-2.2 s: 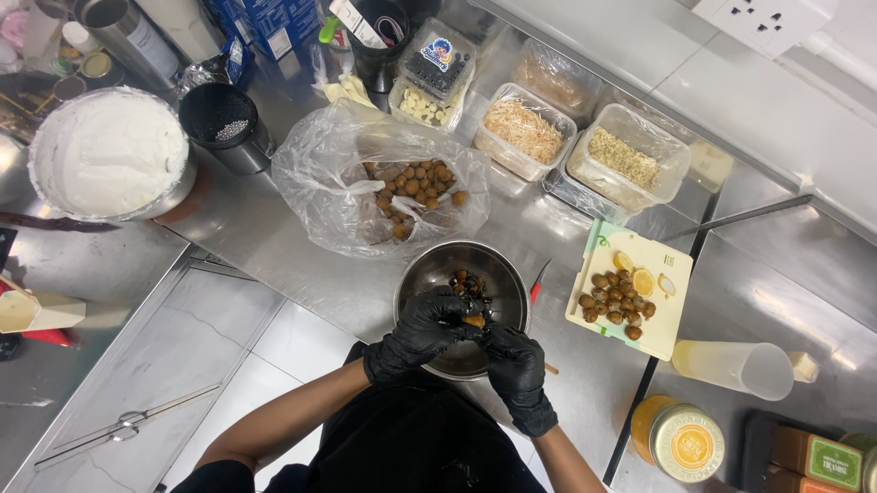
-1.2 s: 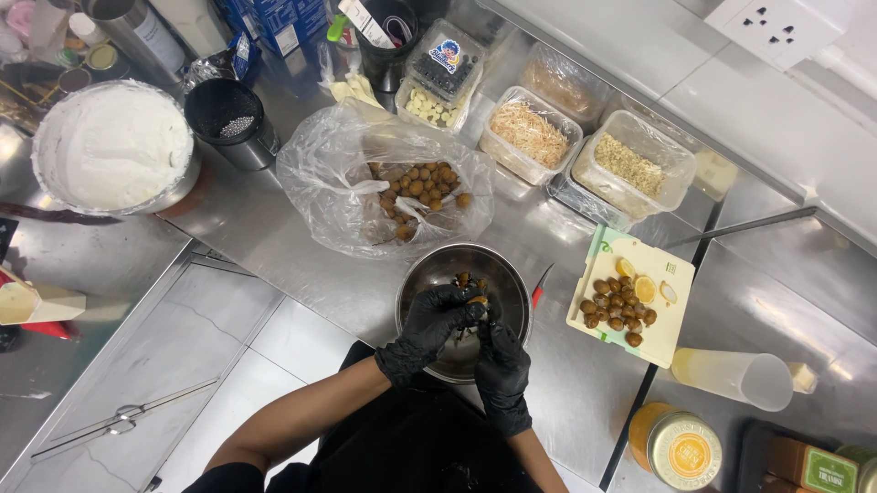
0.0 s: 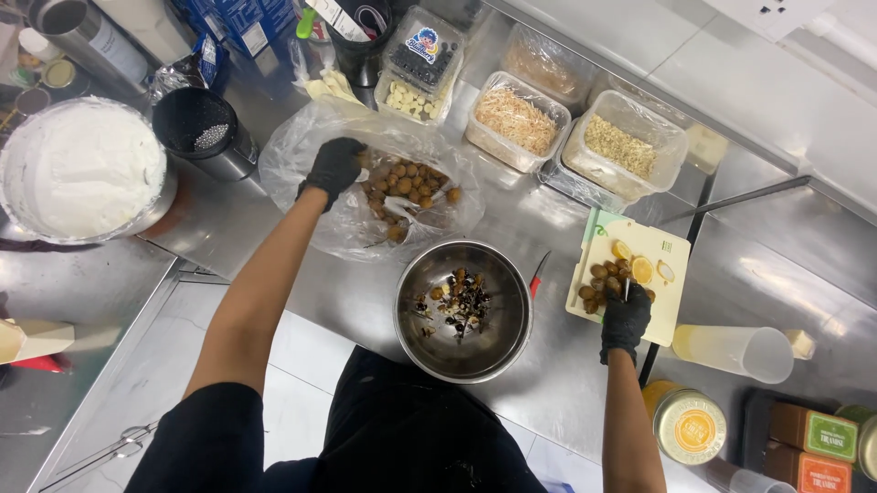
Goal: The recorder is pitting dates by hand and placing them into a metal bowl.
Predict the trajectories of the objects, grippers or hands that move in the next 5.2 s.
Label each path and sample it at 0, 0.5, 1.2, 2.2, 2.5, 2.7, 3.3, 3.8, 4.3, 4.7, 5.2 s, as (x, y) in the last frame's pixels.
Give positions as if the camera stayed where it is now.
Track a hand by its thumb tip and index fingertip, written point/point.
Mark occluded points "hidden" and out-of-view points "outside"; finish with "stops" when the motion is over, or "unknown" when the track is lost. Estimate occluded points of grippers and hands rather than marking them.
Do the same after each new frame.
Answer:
small metal pitting tool with wooden handle: (626, 293) (611, 294) (562, 293) (489, 301) (492, 310) (492, 314) (492, 322) (506, 322) (496, 322) (497, 326) (487, 330)
small round brown fruit: hidden hidden hidden (469, 276) (468, 290) (472, 296) (471, 293) (476, 293) (477, 306) (484, 314) (477, 323)
left hand: (364, 159)/(364, 150) (366, 142)/(373, 121) (373, 145)/(377, 129) (464, 303)/(485, 262) (471, 317)/(483, 278) (476, 316)/(482, 285) (474, 315)/(475, 279) (465, 299)/(480, 275) (473, 329)/(487, 293) (479, 324)/(494, 300) (476, 315)/(480, 311)
right hand: (608, 286)/(621, 282) (598, 293)/(611, 279) (552, 298)/(560, 282) (494, 325)/(483, 293) (489, 323)/(483, 306) (481, 318)/(481, 301) (491, 332)/(486, 320) (513, 336)/(501, 329) (498, 339)/(492, 327) (495, 345)/(489, 330) (487, 350)/(482, 326)

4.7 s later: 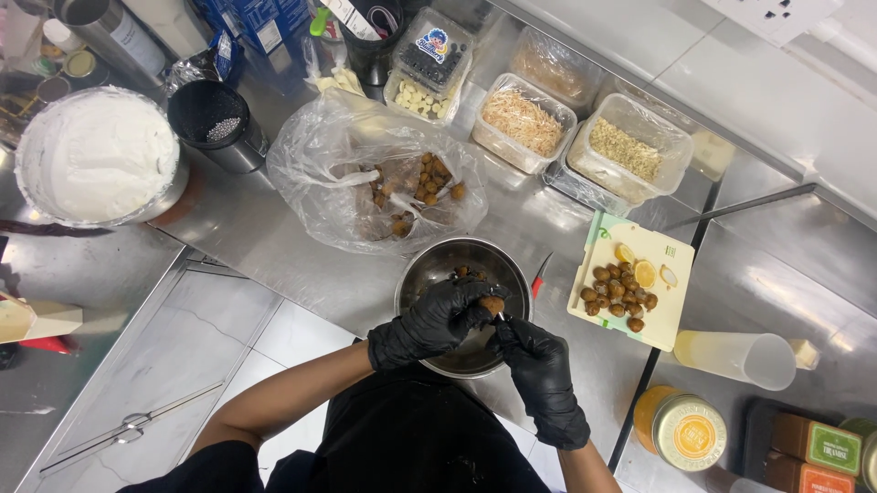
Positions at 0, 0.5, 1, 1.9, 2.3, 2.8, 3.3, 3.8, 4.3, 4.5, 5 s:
small metal pitting tool with wooden handle: (503, 320) (492, 324) (509, 322) (535, 342) (505, 340) (497, 310) (520, 312) (504, 331) (527, 320) (543, 317) (656, 305)
small round brown fruit: (491, 307) (483, 317) (492, 308) (486, 305) (478, 291) (483, 294) (488, 293) (464, 315) (498, 314) (528, 315) (640, 297)
left hand: (485, 317)/(500, 294) (482, 309)/(486, 306) (489, 328)/(506, 302) (490, 328)/(501, 301) (479, 302)/(484, 284) (484, 294)/(488, 287) (476, 291)/(489, 277) (468, 322)/(464, 310) (491, 316)/(499, 304) (506, 318)/(516, 309) (454, 230)/(460, 217)
right hand: (500, 338)/(495, 324) (492, 343)/(488, 320) (508, 338)/(503, 324) (502, 336)/(504, 313) (485, 336)/(490, 304) (498, 327)/(499, 302) (504, 326)/(508, 313) (501, 342)/(499, 321) (514, 323)/(516, 305) (523, 325)/(529, 307) (639, 294)/(647, 292)

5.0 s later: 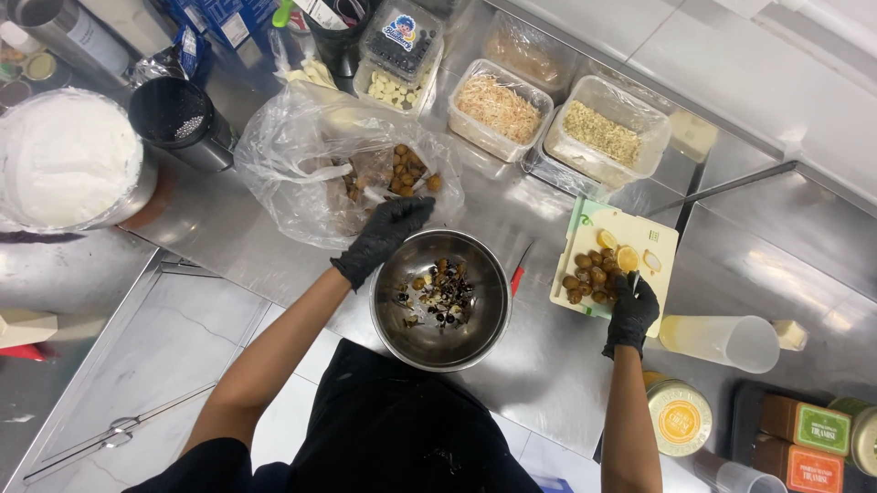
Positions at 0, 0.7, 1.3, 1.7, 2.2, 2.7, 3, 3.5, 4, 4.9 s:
small metal pitting tool with wooden handle: (636, 286) (555, 259) (521, 264) (510, 270) (501, 276) (452, 275) (462, 298) (470, 303) (478, 309) (470, 305)
small round brown fruit: hidden hidden hidden hidden hidden (434, 249) (439, 279) (449, 291) (445, 261) (455, 288)
left hand: (426, 218)/(433, 205) (360, 203)/(371, 190) (372, 188)/(363, 171) (369, 174)/(368, 159) (361, 166)/(350, 154) (430, 265)/(443, 238) (441, 306)/(452, 262) (444, 300)/(455, 273) (442, 273)/(447, 254) (447, 306)/(462, 271)
right hand: (620, 276)/(628, 274) (548, 267)/(551, 249) (512, 272)/(517, 255) (500, 278)/(506, 260) (494, 287)/(498, 272) (456, 291)/(455, 260) (467, 317)/(459, 290) (464, 312)/(459, 296) (474, 330)/(472, 314) (470, 301)/(458, 312)

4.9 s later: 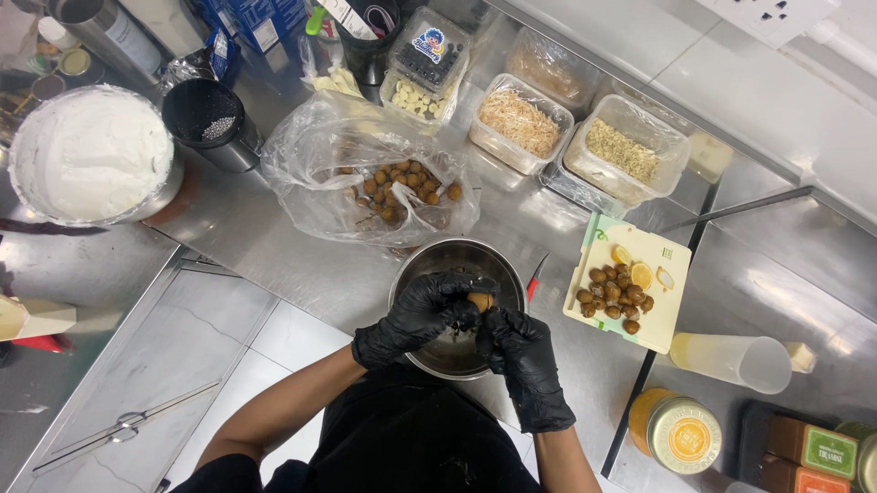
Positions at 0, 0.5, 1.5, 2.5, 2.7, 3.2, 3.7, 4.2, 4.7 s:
small metal pitting tool with wooden handle: (492, 318) (500, 333) (495, 341) (499, 301) (496, 303) (503, 309) (507, 312) (639, 307) (641, 328)
small round brown fruit: (480, 300) (477, 324) (466, 290) (468, 290) (474, 295) (475, 289) (484, 303) (628, 298) hidden
left hand: (470, 318)/(487, 284) (474, 332)/(489, 313) (463, 291)/(468, 279) (459, 286)/(466, 281) (467, 295)/(475, 285) (471, 289)/(478, 279) (477, 296)/(482, 282) (467, 248)/(470, 242) (456, 194)/(468, 185)
right hand: (493, 314)/(480, 324) (492, 345)/(489, 333) (473, 326)/(471, 295) (495, 311)/(497, 295) (485, 311)/(490, 291) (485, 317)/(491, 301) (480, 321)/(495, 296) (621, 301)/(637, 299) (629, 319)/(642, 309)

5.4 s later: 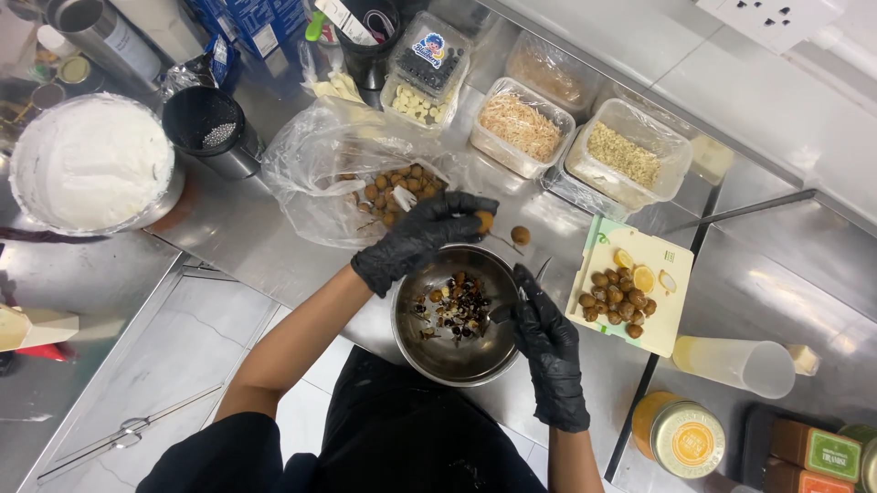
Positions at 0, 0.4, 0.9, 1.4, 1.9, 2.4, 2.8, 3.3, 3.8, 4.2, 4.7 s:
small metal pitting tool with wooden handle: (521, 296) (497, 308) (492, 321) (492, 344) (472, 317) (492, 317) (494, 359) (496, 363) (489, 344) (494, 336) (511, 351)
small round brown fruit: (482, 220) (480, 286) (477, 304) (474, 295) (469, 277) (479, 292) (476, 296) (481, 309) (477, 334) (487, 322) (480, 309)
left hand: (475, 225)/(490, 204) (480, 305)/(496, 272) (473, 320)/(490, 293) (479, 310)/(479, 283) (461, 280)/(475, 267) (474, 304)/(486, 280) (476, 309)/(488, 286) (478, 321)/(487, 294) (469, 334)/(482, 328) (480, 332)/(499, 313) (479, 303)/(486, 292)
right hand: (520, 310)/(521, 275) (501, 322)/(517, 269) (488, 338)/(486, 309) (497, 318)/(490, 314) (463, 343)/(466, 304) (501, 331)/(492, 320) (495, 332)/(487, 332) (496, 338)/(488, 333) (493, 356)/(486, 343) (501, 356)/(497, 338) (488, 343)/(488, 305)

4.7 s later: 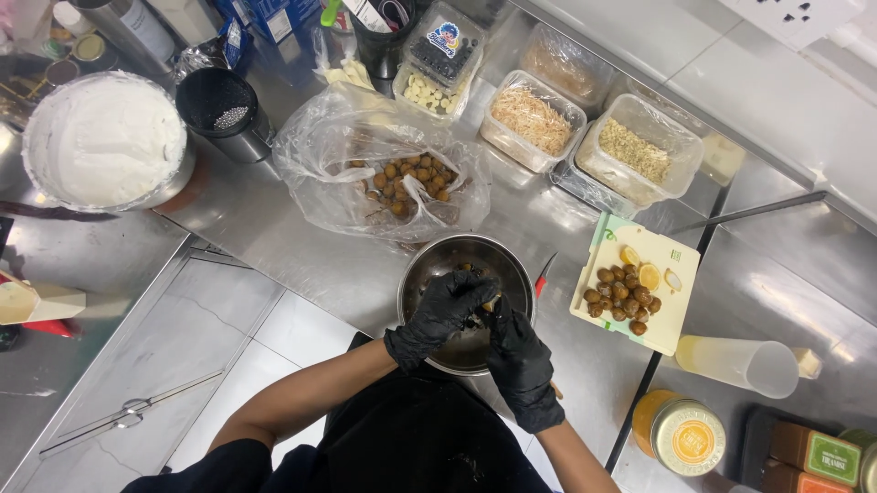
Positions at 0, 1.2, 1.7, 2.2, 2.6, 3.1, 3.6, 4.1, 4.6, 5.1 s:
small metal pitting tool with wooden handle: (519, 344) (491, 306) (513, 307) (550, 307) (673, 340) (600, 311) (504, 318) (504, 319) (492, 334) (507, 319)
small round brown fruit: (489, 301) (477, 294) (480, 296) (528, 301) (658, 330) hidden hidden hidden hidden hidden
small round brown fruit: hidden hidden hidden hidden hidden (468, 284) (489, 302) (486, 314) (480, 278) (495, 306)
left hand: (489, 295)/(496, 285) (467, 284)/(476, 282) (473, 290)/(480, 282) (479, 325)/(485, 306) (436, 319)/(446, 316) (472, 299)/(484, 271) (490, 329)/(499, 288) (492, 327)/(501, 299) (477, 297)/(482, 262) (488, 328)/(499, 289)
right hand: (496, 336)/(499, 297) (487, 319)/(492, 302) (499, 315)/(504, 303) (531, 310)/(540, 299) (660, 327)/(668, 327) (591, 327)/(588, 300) (506, 331)/(496, 322) (503, 329)/(498, 312) (481, 344)/(483, 322) (518, 331)/(500, 338)

